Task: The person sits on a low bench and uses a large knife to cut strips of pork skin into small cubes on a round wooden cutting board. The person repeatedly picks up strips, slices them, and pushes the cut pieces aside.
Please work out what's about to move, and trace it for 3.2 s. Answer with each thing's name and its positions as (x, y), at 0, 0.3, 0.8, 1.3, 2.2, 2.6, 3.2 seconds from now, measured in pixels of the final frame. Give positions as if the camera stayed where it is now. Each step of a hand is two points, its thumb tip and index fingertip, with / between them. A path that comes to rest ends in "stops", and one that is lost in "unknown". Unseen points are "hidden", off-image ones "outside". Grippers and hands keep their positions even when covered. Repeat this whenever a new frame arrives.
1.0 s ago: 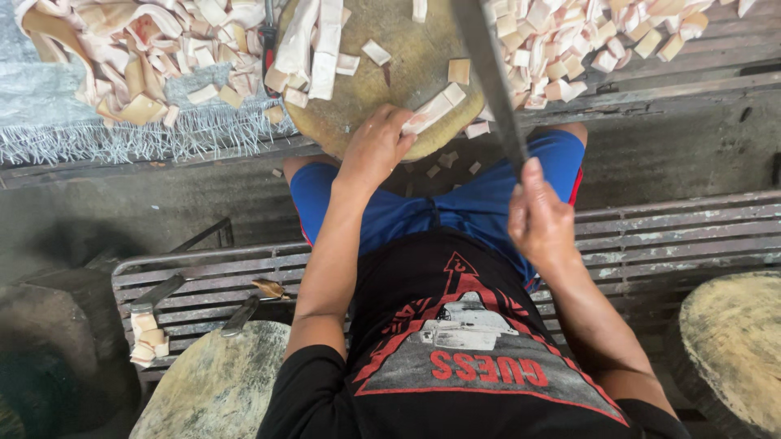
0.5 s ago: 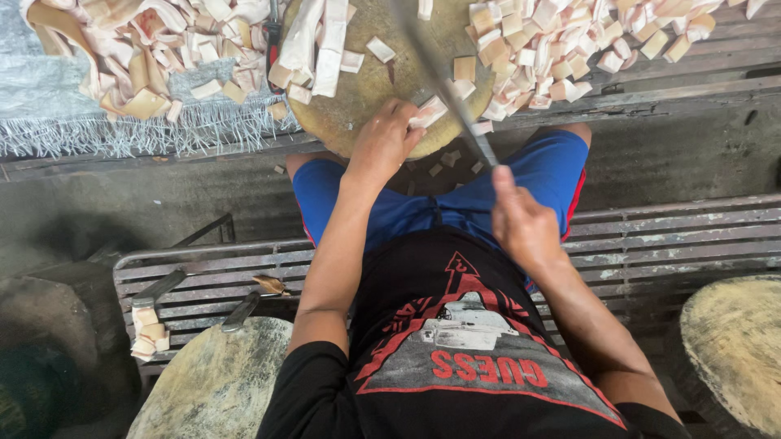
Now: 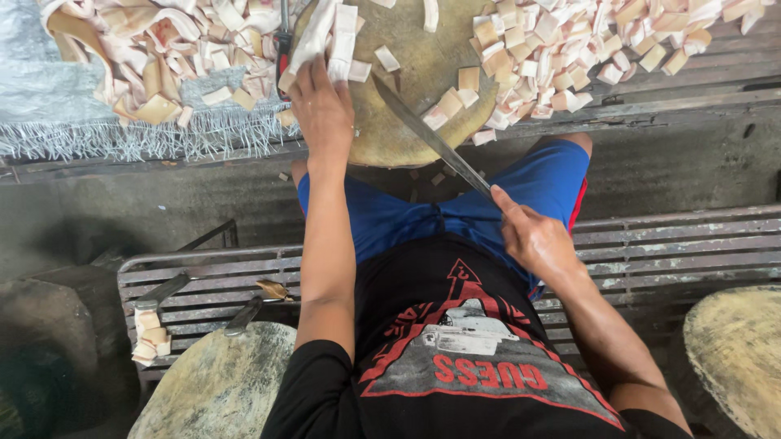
large knife: (430, 137) (510, 51) (520, 56) (555, 74) (508, 78) (521, 78) (496, 85)
long pork skin strip: (343, 43) (345, 41) (443, 78) (454, 108) (440, 111) (437, 107) (429, 114)
left hand: (345, 86)/(320, 56) (355, 85)/(329, 62) (420, 111)/(418, 83) (420, 148)/(418, 116) (424, 138)/(420, 115) (430, 133)/(422, 110) (430, 136)/(412, 109)
right hand: (507, 219)/(500, 184) (547, 132)/(547, 94) (541, 123)/(548, 83) (555, 165)/(578, 132) (534, 182)/(549, 149) (540, 184)/(554, 151) (524, 193)/(539, 164)

